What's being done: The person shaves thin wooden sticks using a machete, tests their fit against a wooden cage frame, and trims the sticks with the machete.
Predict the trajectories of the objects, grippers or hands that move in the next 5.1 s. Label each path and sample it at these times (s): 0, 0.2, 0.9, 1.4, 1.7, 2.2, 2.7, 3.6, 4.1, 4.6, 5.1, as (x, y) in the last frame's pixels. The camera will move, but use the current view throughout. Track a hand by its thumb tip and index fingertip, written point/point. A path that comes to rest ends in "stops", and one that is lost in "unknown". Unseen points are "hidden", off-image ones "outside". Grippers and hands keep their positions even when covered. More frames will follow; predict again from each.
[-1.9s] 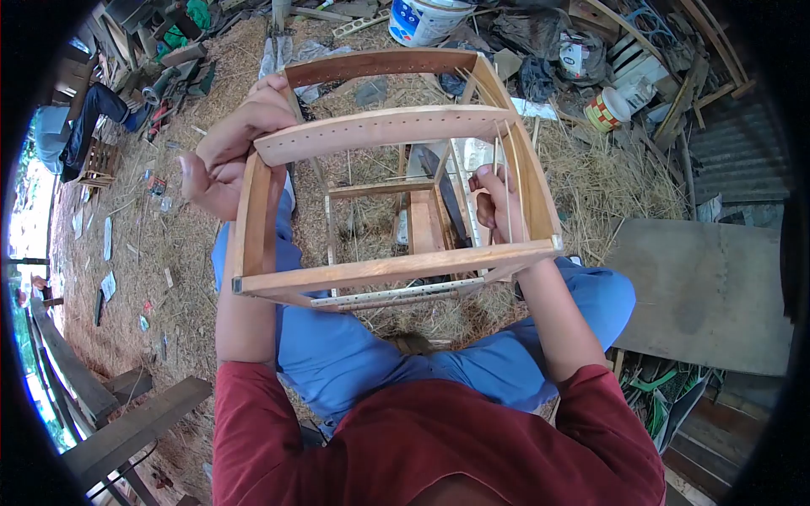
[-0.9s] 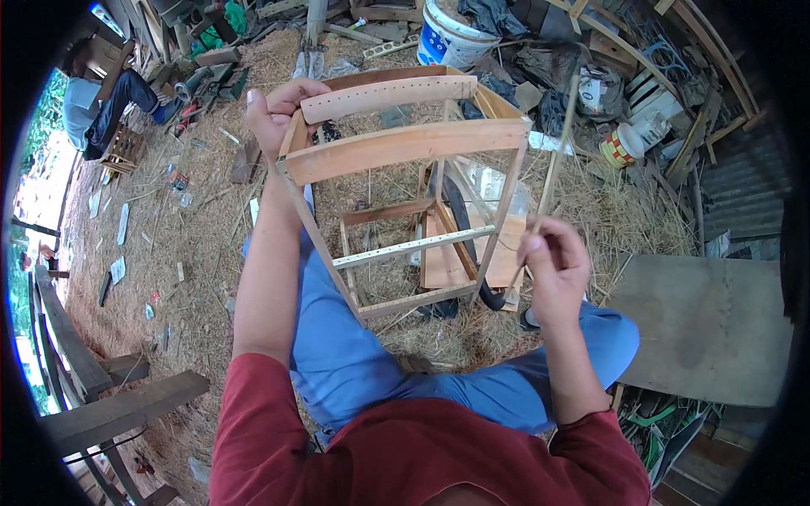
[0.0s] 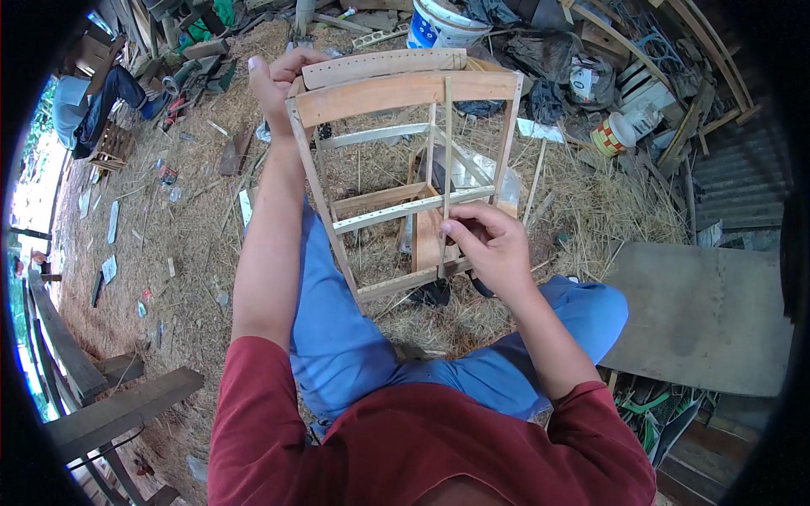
wooden cage frame: (402, 177) (401, 176) (393, 172) (357, 185) (323, 159) (335, 125) (350, 149) (336, 161) stops
thin wooden stick: (447, 177) (443, 176) (436, 183) (443, 193) (480, 188) (486, 201) (484, 205) (500, 192) (445, 161) (433, 179) (415, 284)
machete with black handle: (453, 213) (453, 213) (453, 213) (453, 213) (453, 213) (453, 213) (453, 213) (453, 213) (463, 225) (479, 236) (561, 302)
left hand: (249, 56)/(328, 63) (250, 57)/(328, 64) (274, 48)/(331, 68) (247, 87)/(275, 92) (190, 105)/(203, 97) (280, 50)/(286, 70) (361, 142)/(349, 122) (456, 220)/(451, 218) (412, 179)/(411, 174) (399, 171)/(399, 166) (389, 263)/(369, 268)
right hand: (446, 226)/(446, 215) (445, 225)/(445, 216) (442, 230)/(441, 222) (449, 242)/(443, 234) (478, 228)/(472, 220) (486, 228)/(481, 224) (485, 231)/(482, 227) (506, 190)/(499, 193) (461, 271)/(474, 257) (463, 252)/(470, 249) (494, 248)/(504, 252)

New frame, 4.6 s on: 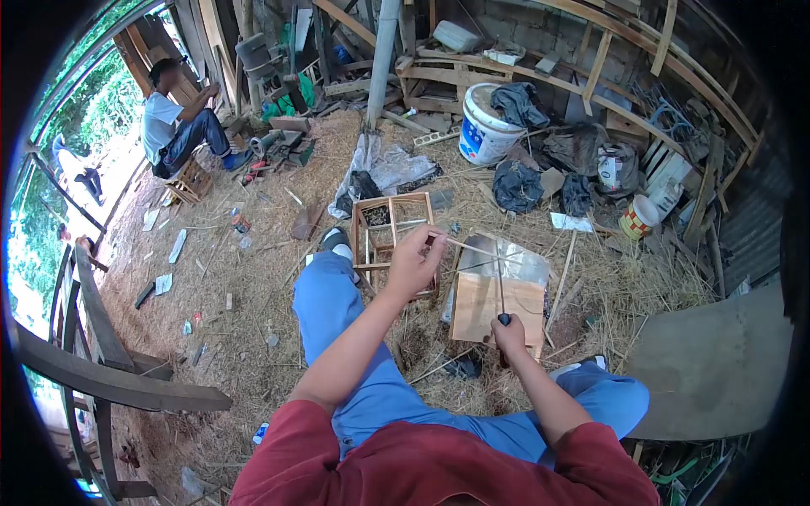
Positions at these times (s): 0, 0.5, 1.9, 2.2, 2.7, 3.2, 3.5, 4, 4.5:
thin wooden stick: (466, 247) (446, 308) (493, 272) (490, 284) (491, 292) (494, 290) stops
machete with black handle: (501, 297) (536, 292) (545, 284) (548, 280) (534, 268) (536, 260) (527, 266) (533, 263) (540, 262)
left hand: (443, 239)/(443, 236) (429, 290)/(416, 293) (511, 253)/(505, 250) (498, 269)/(495, 266) (501, 277)/(505, 272) (502, 278)/(506, 273) (504, 282)/(506, 277) (507, 279)/(508, 273) (504, 272)/(504, 266)
right hand: (494, 323)/(501, 322) (513, 306)/(521, 311) (529, 296)/(530, 298) (529, 309)/(534, 309) (520, 299)/(520, 309) (538, 298)/(520, 316) (530, 301)/(513, 321) (533, 299)/(516, 319) (537, 298)/(520, 318)

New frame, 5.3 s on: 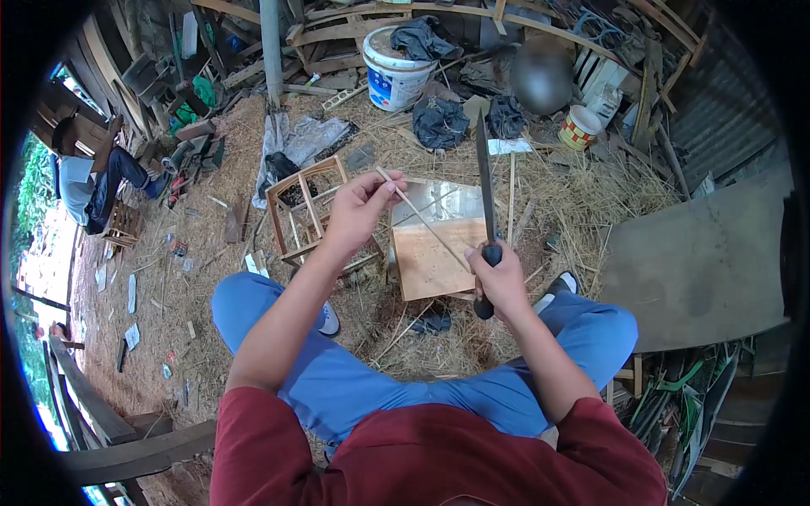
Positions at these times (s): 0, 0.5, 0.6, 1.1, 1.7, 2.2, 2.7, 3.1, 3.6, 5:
thin wooden stick: (424, 220) (428, 241) (428, 241) (433, 246) (437, 244) (436, 246) (442, 243) (442, 242) (442, 245) (428, 277)
machete with black handle: (487, 209) (446, 211) (443, 214) (448, 209) (443, 211) (433, 213) (440, 210) (436, 211) (436, 211) (409, 260)
left hand: (393, 185)/(399, 177) (425, 224)/(429, 219) (428, 226)/(431, 221) (438, 239)/(442, 230) (437, 245)/(441, 235) (436, 244)/(441, 238) (442, 245)/(443, 237) (441, 244)/(445, 237) (441, 247)/(443, 239) (408, 285)/(425, 274)
right hand: (467, 251)/(477, 257) (460, 257)/(455, 278) (462, 258)/(454, 279) (465, 253)/(456, 275) (467, 253)/(456, 277) (460, 256)/(461, 275) (462, 254)/(459, 280) (461, 256)/(460, 273) (462, 259)/(461, 282) (428, 286)/(426, 296)

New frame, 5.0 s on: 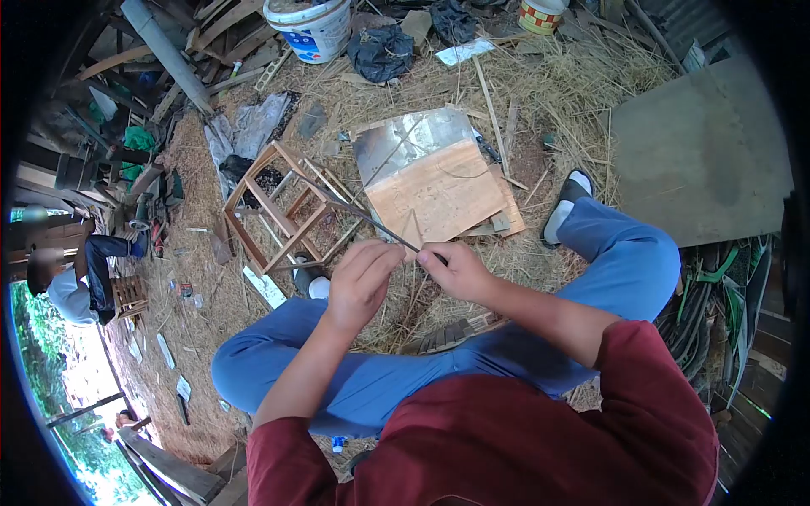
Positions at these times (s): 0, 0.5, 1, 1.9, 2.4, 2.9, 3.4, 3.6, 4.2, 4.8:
thin wooden stick: (410, 253) (394, 243) (393, 246) (402, 242) (386, 224) (376, 233) (324, 318) (366, 329) (415, 350) (483, 321)
machete with black handle: (386, 231) (394, 217) (394, 226) (415, 229) (427, 225) (433, 222) (449, 117) (488, 120) (500, 190) (551, 223)
left hand: (391, 268)/(403, 253) (377, 252)/(384, 239) (375, 248)/(382, 237) (375, 238)/(378, 230) (371, 228)/(372, 218) (361, 239)/(358, 229) (296, 327)/(285, 323) (341, 342)/(334, 336) (392, 383)/(384, 386) (465, 349)/(469, 335)
right hand: (417, 256)/(420, 264) (422, 248)/(425, 255) (430, 250)/(441, 257) (455, 259)/(461, 266) (460, 259)/(464, 263) (453, 252)/(459, 258) (438, 152)/(427, 173) (461, 168)/(458, 185) (466, 262)/(474, 262) (498, 293)/(507, 293)

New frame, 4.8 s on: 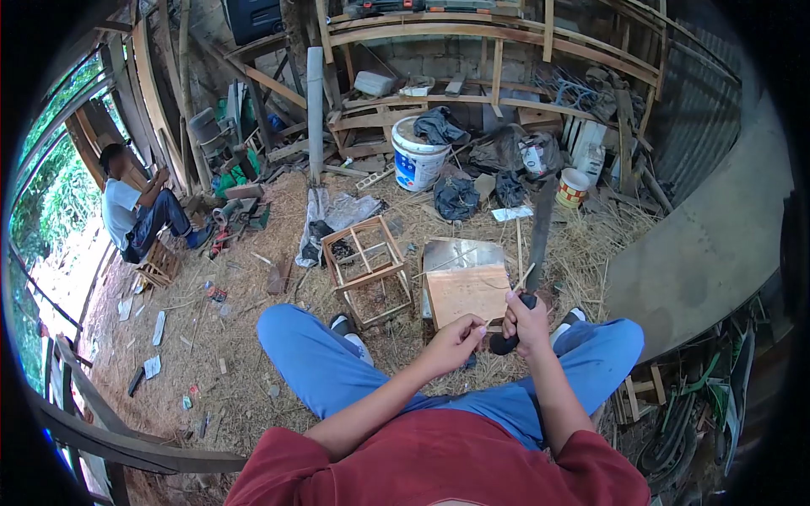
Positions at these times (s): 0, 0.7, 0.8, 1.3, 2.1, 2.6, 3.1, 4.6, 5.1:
thin wooden stick: (499, 314) (460, 289) (465, 287) (456, 296) (444, 303) (437, 301) (445, 313) (441, 313) (445, 292)
machete with black handle: (538, 253) (478, 232) (446, 252) (402, 309) (398, 320) (396, 316) (493, 180) (506, 186) (404, 304)
left hand: (485, 331)/(487, 329) (455, 294)/(463, 299) (456, 299)/(464, 304) (441, 319)/(456, 332) (430, 334)/(431, 345) (427, 332)/(426, 341) (434, 341)/(438, 344) (432, 323)/(439, 338) (436, 304)/(442, 322)
right hand: (510, 293)/(514, 300) (508, 285)/(521, 276) (501, 295)/(518, 281) (478, 333)/(500, 313) (466, 346)/(498, 310) (454, 338)/(494, 313) (519, 231)/(532, 245) (536, 230)/(556, 242) (461, 324)/(494, 307)

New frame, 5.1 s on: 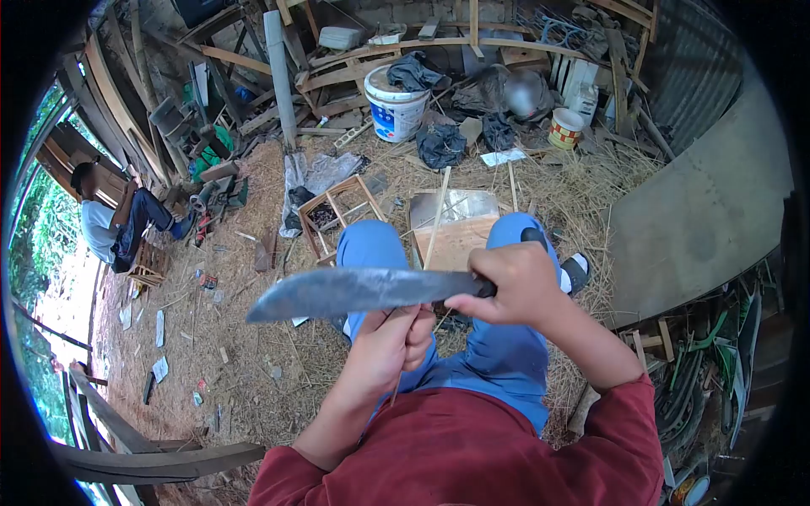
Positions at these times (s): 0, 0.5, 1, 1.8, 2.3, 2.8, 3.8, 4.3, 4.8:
thin wooden stick: (424, 272) (418, 280) (392, 294) (420, 294) (402, 295) (424, 271) (412, 295) (425, 272) (423, 292)
machete with black handle: (377, 288) (407, 236) (451, 150) (395, 278) (459, 161) (382, 295) (407, 234) (390, 293) (401, 281)
left hand: (414, 288)/(424, 308) (415, 291)/(424, 306) (386, 297)/(394, 313) (414, 300)/(423, 316) (396, 296)/(406, 314) (416, 299)/(424, 314) (404, 297)/(417, 312) (419, 300)/(429, 313) (416, 299)/(427, 312)
right hand: (448, 308)/(487, 282) (467, 256)/(500, 235) (497, 197)/(517, 205) (458, 289)/(494, 261) (505, 213)/(521, 211) (445, 307)/(486, 281) (474, 257)/(500, 248) (451, 308)/(492, 281) (463, 286)/(499, 267)

